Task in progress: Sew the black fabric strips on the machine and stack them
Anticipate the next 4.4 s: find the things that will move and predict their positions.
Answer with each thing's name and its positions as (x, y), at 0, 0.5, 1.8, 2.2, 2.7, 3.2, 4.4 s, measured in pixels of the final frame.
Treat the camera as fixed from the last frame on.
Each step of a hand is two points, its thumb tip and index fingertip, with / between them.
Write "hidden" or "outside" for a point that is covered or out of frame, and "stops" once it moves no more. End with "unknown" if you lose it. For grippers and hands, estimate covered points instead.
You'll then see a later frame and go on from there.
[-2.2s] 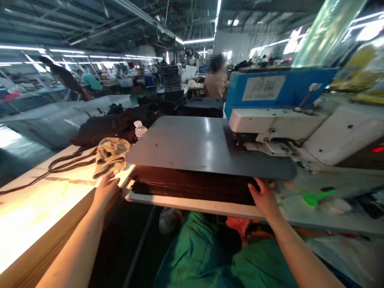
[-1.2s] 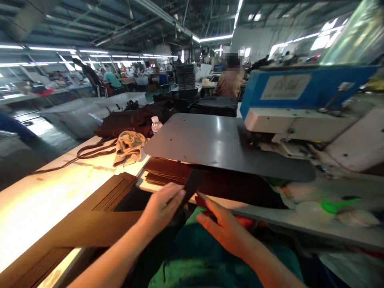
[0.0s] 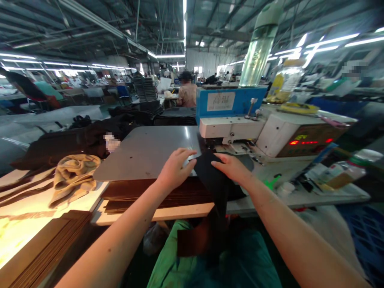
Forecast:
black fabric strip: (220, 196) (221, 192) (220, 190) (220, 189) (216, 184) (216, 180) (212, 168)
left hand: (194, 161)/(197, 154) (202, 161)/(203, 156) (205, 158)/(203, 152) stops
right hand: (211, 162)/(207, 158) (211, 155)/(210, 153) (212, 152)/(208, 149) stops

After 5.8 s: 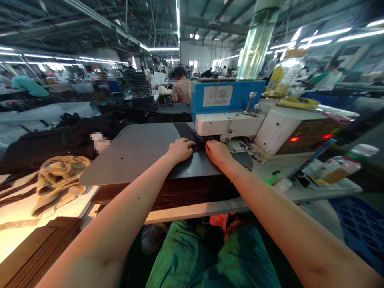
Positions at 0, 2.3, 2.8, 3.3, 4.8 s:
black fabric strip: (187, 134) (135, 216) (149, 211) (167, 206) (180, 191)
right hand: (207, 146)/(207, 148) (234, 196)/(231, 196) (229, 189)/(226, 187) (223, 200)/(214, 194) unknown

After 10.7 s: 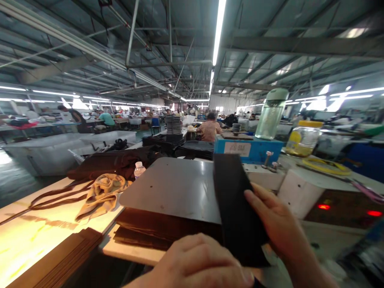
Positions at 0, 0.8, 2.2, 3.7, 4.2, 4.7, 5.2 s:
black fabric strip: (239, 216) (238, 250) (230, 241) (224, 224) (225, 223) (223, 214) (222, 212)
left hand: (226, 272)/(248, 254) (211, 208)/(215, 204) (216, 203)/(216, 195) stops
right hand: (244, 194)/(235, 183) (226, 201)/(225, 198) (226, 193)/(221, 189) (225, 192)/(224, 193) stops

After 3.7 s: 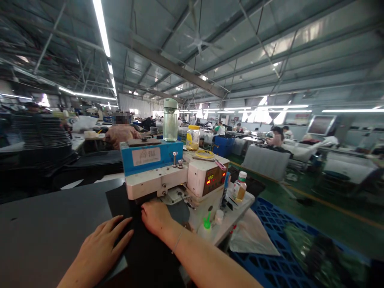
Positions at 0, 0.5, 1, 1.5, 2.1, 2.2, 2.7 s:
black fabric strip: (147, 252) (149, 250) (147, 240) (145, 237) (136, 219) (130, 215) (118, 197)
left hand: (128, 231)/(130, 219) (130, 232)/(131, 220) (130, 232)/(131, 220) (131, 232)/(132, 220) (132, 232)/(132, 220) (133, 233)/(132, 220) (121, 224)/(128, 215)

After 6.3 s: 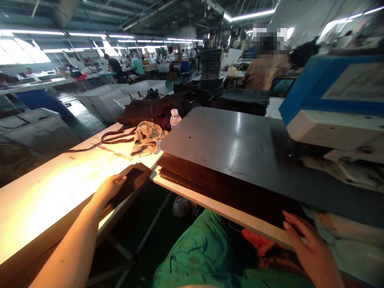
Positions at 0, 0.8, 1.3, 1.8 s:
black fabric strip: (72, 222) (308, 199) (279, 218) (293, 222)
left hand: (127, 178)/(126, 182) (277, 250)/(331, 253) (278, 175)/(278, 166) (279, 172)/(280, 164)
right hand: (287, 226)/(284, 214) (317, 206)/(290, 187) (288, 169)/(288, 165) (294, 163)/(291, 158)

